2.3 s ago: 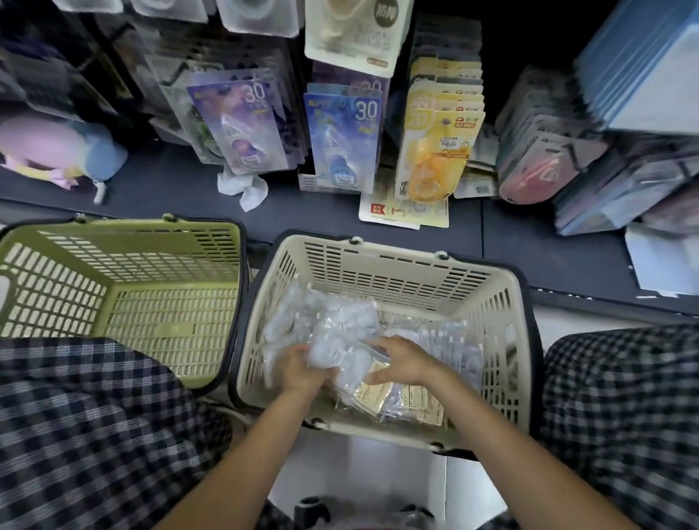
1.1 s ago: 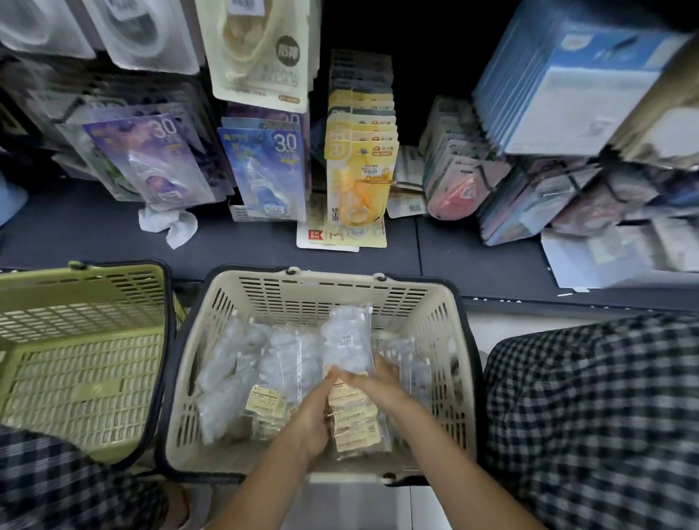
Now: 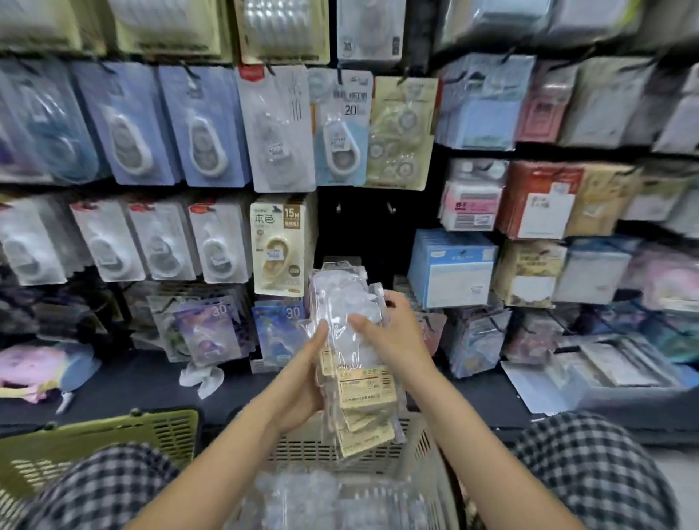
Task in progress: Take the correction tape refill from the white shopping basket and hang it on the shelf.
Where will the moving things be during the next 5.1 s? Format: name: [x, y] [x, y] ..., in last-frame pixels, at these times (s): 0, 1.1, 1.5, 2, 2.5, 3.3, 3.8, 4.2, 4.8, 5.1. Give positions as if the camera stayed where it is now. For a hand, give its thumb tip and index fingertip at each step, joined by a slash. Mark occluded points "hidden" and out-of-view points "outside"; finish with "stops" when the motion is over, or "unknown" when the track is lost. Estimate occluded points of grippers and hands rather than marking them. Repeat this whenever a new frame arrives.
bunch of clear correction tape refill packs: [354, 361] [271, 262] [273, 267] [292, 294] [278, 303] [262, 299] [277, 306] [260, 296] [267, 299] [269, 298]
clear correction tape refill pack: hidden hidden hidden [296, 250] [341, 257] [333, 247] [320, 226] hidden hidden hidden
clear correction tape refill pack: hidden hidden hidden hidden hidden hidden [274, 288] [330, 254] [330, 246] [308, 222]
left hand: [334, 323]/[359, 333] [276, 254]/[253, 232] [278, 257]/[259, 237] [297, 267]/[303, 262] [266, 261]/[277, 266] [251, 258]/[260, 260] [271, 251]/[282, 263] [240, 243]/[247, 244] [244, 244]/[247, 248] [257, 247]/[267, 251]
right hand: [345, 313]/[369, 296] [352, 209]/[351, 214] [348, 210]/[347, 217] [312, 205]/[313, 215] [358, 206]/[362, 221] [349, 207]/[355, 216] [289, 247]/[295, 254] [350, 208]/[355, 220] [348, 207]/[354, 219] [306, 235]/[314, 233]

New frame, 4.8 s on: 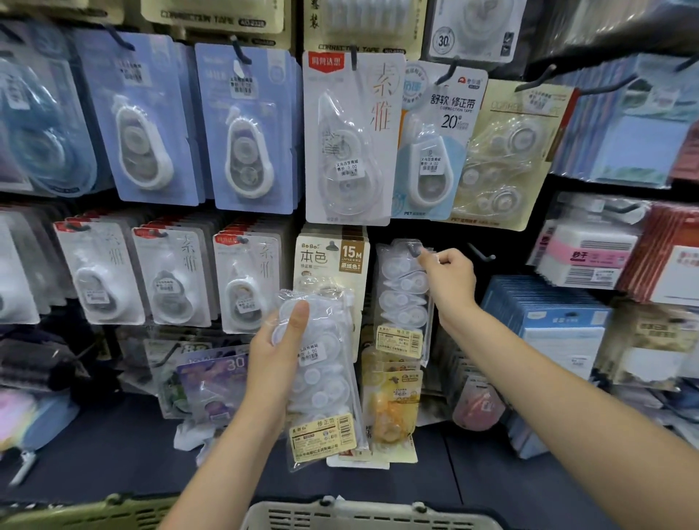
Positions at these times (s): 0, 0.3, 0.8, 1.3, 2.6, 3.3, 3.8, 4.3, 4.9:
bunch of clear correction tape refill packs: [319, 377] [329, 379] [314, 365] [314, 358] [312, 350] [349, 344] [399, 327] [399, 298] [395, 273]
clear correction tape refill pack: [403, 301] [398, 276] [398, 276] hidden hidden hidden hidden hidden hidden
clear correction tape refill pack: hidden hidden [368, 354] [408, 323] hidden hidden hidden hidden hidden
clear correction tape refill pack: hidden hidden hidden hidden [411, 307] [400, 285] hidden hidden hidden
left hand: [297, 301]/[288, 295] [316, 305]/[321, 306] [301, 305]/[317, 306] [287, 297]/[297, 296] [279, 293]/[291, 312] [322, 286]/[337, 304] [354, 296]/[352, 291] [359, 324]/[350, 302] [360, 501]/[356, 486]
right hand: [421, 245]/[430, 263] [380, 287]/[388, 284] [396, 292]/[401, 298] [426, 257]/[431, 276] [430, 253]/[428, 266] [417, 257]/[421, 256] [430, 258]/[425, 275] [422, 247]/[419, 262] [418, 515]/[418, 502]

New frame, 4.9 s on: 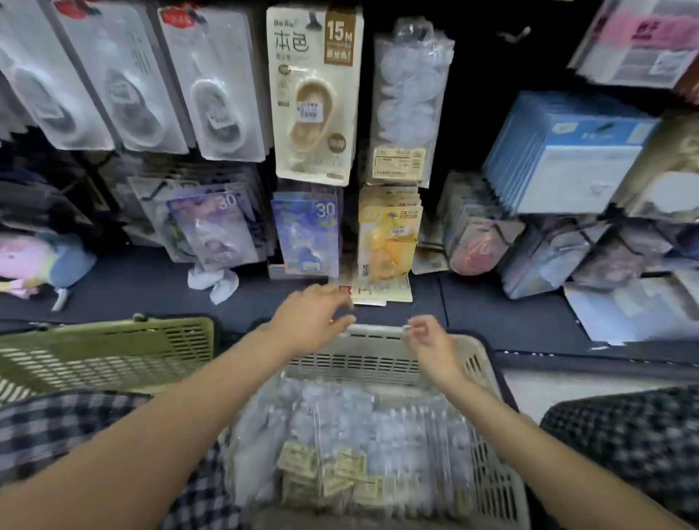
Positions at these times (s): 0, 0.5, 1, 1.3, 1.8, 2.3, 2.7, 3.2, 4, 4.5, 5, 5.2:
bunch of clear correction tape refill packs: [402, 454] [402, 454] [399, 454] [428, 394] [416, 289] [372, 167] [310, 128] [280, 111] [319, 145] [290, 124] [309, 133] [319, 139]
clear correction tape refill pack: hidden hidden hidden hidden hidden hidden [401, 162] [410, 122] [401, 6] hidden hidden hidden
clear correction tape refill pack: hidden hidden hidden hidden hidden hidden hidden hidden [339, 151] [406, 117] [396, 94] hidden
left hand: [352, 313]/[350, 305] [351, 456]/[351, 430] [347, 461]/[347, 430] [354, 448]/[352, 423] [393, 258]/[428, 289] [404, 175]/[367, 160] [315, 100]/[325, 115] [286, 90]/[282, 92] [326, 111]/[331, 109] [264, 96]/[287, 130] [282, 98]/[299, 138] [301, 103]/[312, 146]
right hand: [407, 331]/[408, 323] [385, 435]/[423, 414] [375, 454]/[418, 422] [414, 393]/[452, 364] [414, 292]/[426, 245] [368, 110]/[393, 69] [432, 64]/[421, 77] [441, 23]/[431, 45] [356, 44]/[353, 53] [440, 25]/[434, 43] [432, 22]/[458, 11] [350, 48]/[353, 51]

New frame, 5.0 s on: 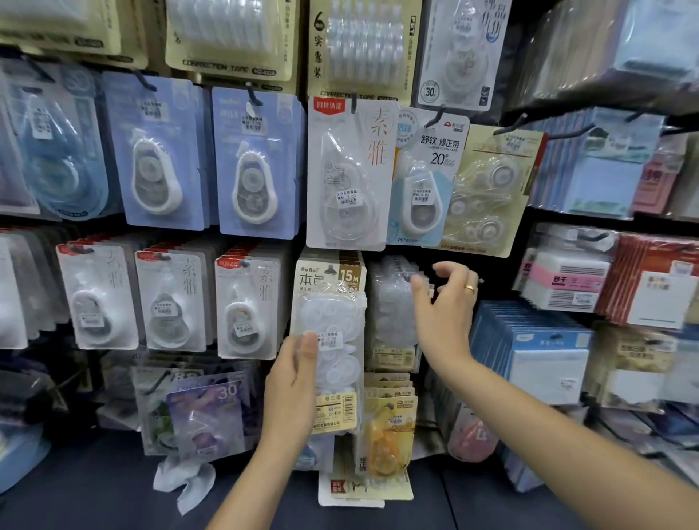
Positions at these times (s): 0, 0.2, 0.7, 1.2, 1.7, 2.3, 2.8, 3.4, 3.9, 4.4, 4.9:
bunch of clear correction tape refill packs: [331, 363] [338, 369] [305, 352] [322, 356] [363, 363] [398, 328] [387, 315] [384, 323] stops
clear correction tape refill pack: hidden [348, 366] [394, 339] [394, 326] [406, 278] hidden hidden hidden hidden hidden hidden
left hand: [310, 334]/[318, 357] [326, 340]/[328, 365] [279, 328]/[296, 336] [307, 330]/[318, 344] [352, 342]/[359, 362] [357, 362]/[340, 328] [360, 370]/[346, 336] outside outside outside outside
right hand: [415, 275]/[432, 268] [361, 298]/[363, 297] [420, 274]/[419, 288] [417, 274]/[414, 284] [397, 291]/[391, 301] [422, 270]/[421, 285] [412, 268]/[413, 283] outside outside outside outside

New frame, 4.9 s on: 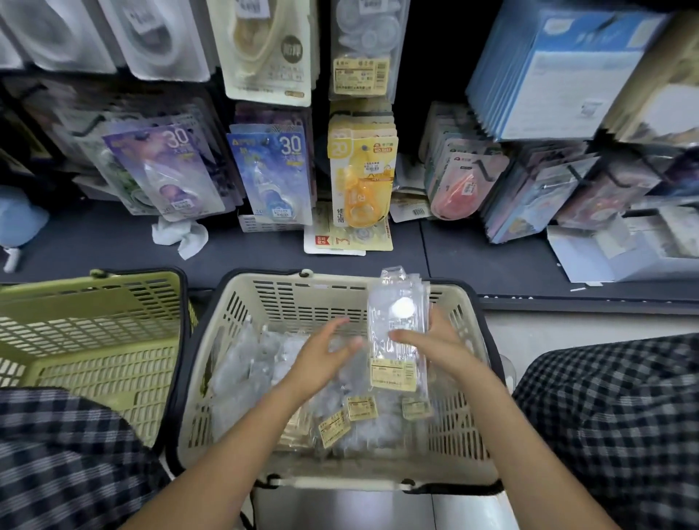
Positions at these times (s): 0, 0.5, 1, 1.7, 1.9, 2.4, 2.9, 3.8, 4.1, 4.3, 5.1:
bunch of clear correction tape refill packs: [398, 337] [360, 197] [242, 54] [250, 40] [244, 36] [258, 54] [276, 79] [257, 81] [284, 97] [286, 107] [261, 95]
clear correction tape refill pack: hidden hidden [381, 23] [375, 8] [369, 13] [366, 12] hidden hidden hidden hidden hidden
clear correction tape refill pack: hidden hidden hidden hidden hidden hidden [277, 33] [370, 8] hidden hidden hidden
clear correction tape refill pack: hidden hidden hidden hidden hidden hidden hidden hidden hidden [279, 47] [374, 17]
left hand: [363, 338]/[351, 314] [350, 148]/[336, 155] outside outside outside outside outside outside outside outside outside
right hand: [385, 333]/[407, 301] [361, 127]/[411, 82] outside outside outside outside outside outside outside outside outside

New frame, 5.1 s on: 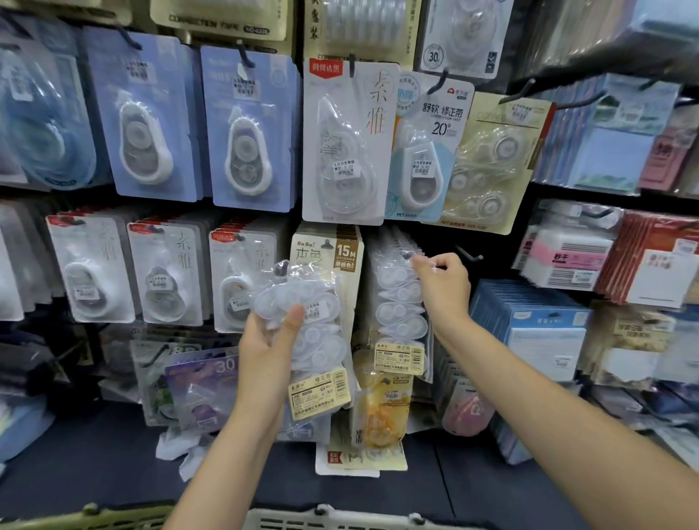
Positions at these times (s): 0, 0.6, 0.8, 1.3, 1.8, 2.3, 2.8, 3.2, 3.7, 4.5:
bunch of clear correction tape refill packs: [308, 344] [328, 359] [334, 363] [304, 339] [324, 342] [376, 352] [392, 320] [389, 291] stops
clear correction tape refill pack: [400, 311] [397, 263] [397, 263] hidden hidden hidden hidden hidden hidden hidden
clear correction tape refill pack: hidden [342, 356] [346, 362] [400, 313] [391, 298] [400, 264] hidden hidden hidden hidden
left hand: [303, 306]/[293, 295] [344, 319]/[326, 301] [347, 329]/[334, 305] [295, 299]/[298, 286] [322, 298]/[325, 293] [380, 306]/[378, 302] [352, 321]/[342, 292] [334, 360]/[331, 340] outside outside
right hand: [416, 253]/[424, 267] [369, 287]/[369, 289] [375, 292]/[371, 301] [424, 253]/[421, 267] [415, 250]/[413, 259] [403, 281]/[400, 293] [419, 257]/[417, 273] [433, 304]/[440, 312] outside outside

